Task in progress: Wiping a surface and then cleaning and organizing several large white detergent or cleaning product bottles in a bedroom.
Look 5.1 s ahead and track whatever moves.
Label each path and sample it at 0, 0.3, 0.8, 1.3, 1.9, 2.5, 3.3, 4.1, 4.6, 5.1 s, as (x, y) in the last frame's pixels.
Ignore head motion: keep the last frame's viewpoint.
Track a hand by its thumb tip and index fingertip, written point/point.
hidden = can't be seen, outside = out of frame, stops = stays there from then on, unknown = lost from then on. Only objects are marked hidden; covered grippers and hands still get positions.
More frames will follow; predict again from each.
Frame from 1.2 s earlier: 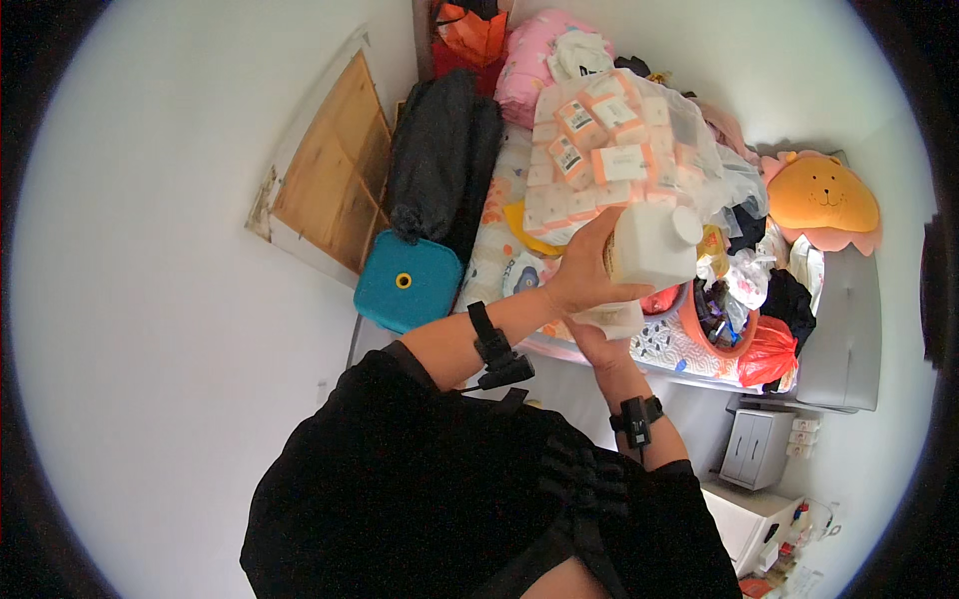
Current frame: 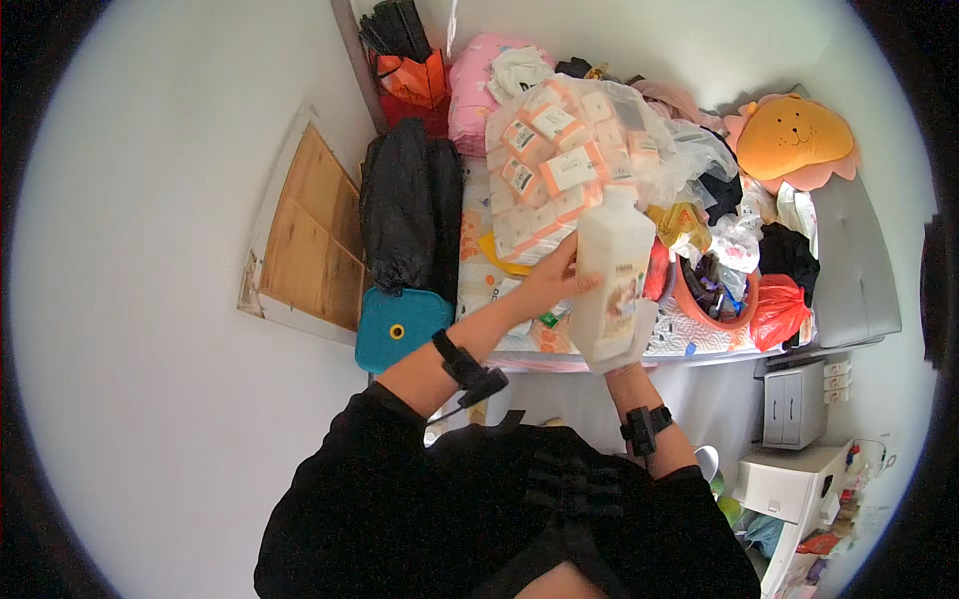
large white detergent bottle: (613, 280) (604, 283) (622, 293) (627, 265) (623, 277) (640, 329) (622, 319) (691, 306) (773, 365) (802, 390)
white wiping cloth: (640, 332) (613, 316) (628, 353) (642, 339) (653, 364) (689, 306) (658, 335) (694, 372) (720, 419) (783, 425)
left hand: (602, 291)/(595, 234) (604, 279)/(588, 242) (619, 303)/(614, 250) (627, 281)/(622, 248) (606, 263)/(616, 253) (645, 336)/(645, 310) (631, 346)/(624, 291) (693, 313)/(692, 286) (778, 363)/(779, 347) (798, 402)/(809, 387)
right hand: (612, 295)/(593, 281) (619, 286)/(608, 278) (634, 278)/(611, 265) (601, 307)/(610, 284) (646, 295)/(629, 276) (669, 262)/(651, 255) (663, 284)/(643, 274) (701, 326)/(684, 316) (736, 372)/(749, 358) (803, 388)/(798, 377)

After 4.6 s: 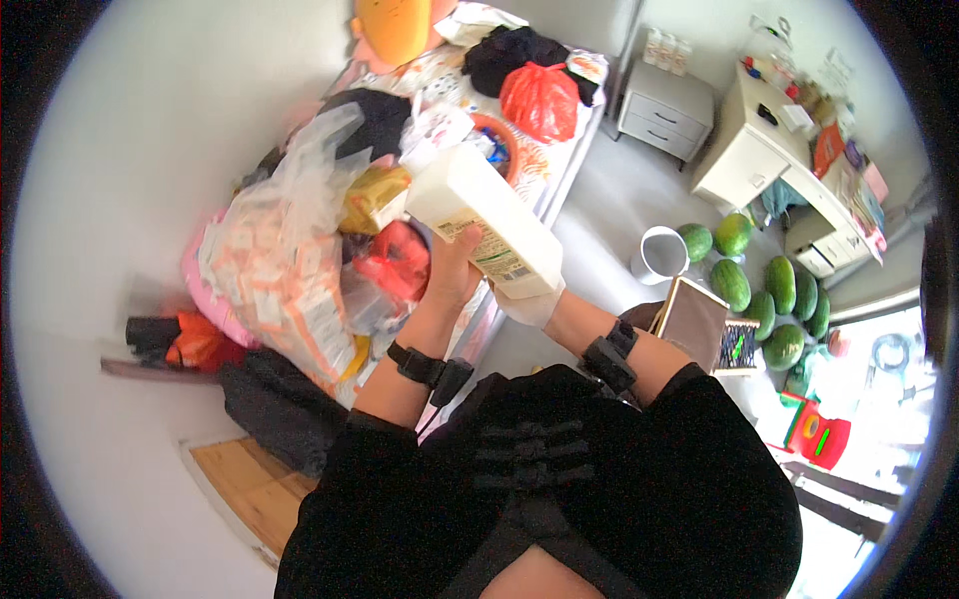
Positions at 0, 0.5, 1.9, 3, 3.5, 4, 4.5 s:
large white detergent bottle: (485, 225) (578, 160) (660, 11) (686, 34) (702, 66) (697, 71) hidden
white wiping cloth: (532, 304) (619, 196) (686, 53) (708, 37) (707, 67) (700, 72) (712, 85)
left hand: (474, 227)/(477, 197) (583, 181)/(587, 142) (664, 16)/(659, 10) (682, 38)/(695, 44) (653, 35)/(650, 37) (619, 53)/(614, 59) (610, 63)/(607, 69)
right hand: (487, 260)/(482, 235) (590, 147)/(576, 145) (659, 42)/(658, 31) (702, 35)/(699, 31) (703, 62)/(710, 65) (699, 66)/(708, 72) (702, 76)/(704, 80)

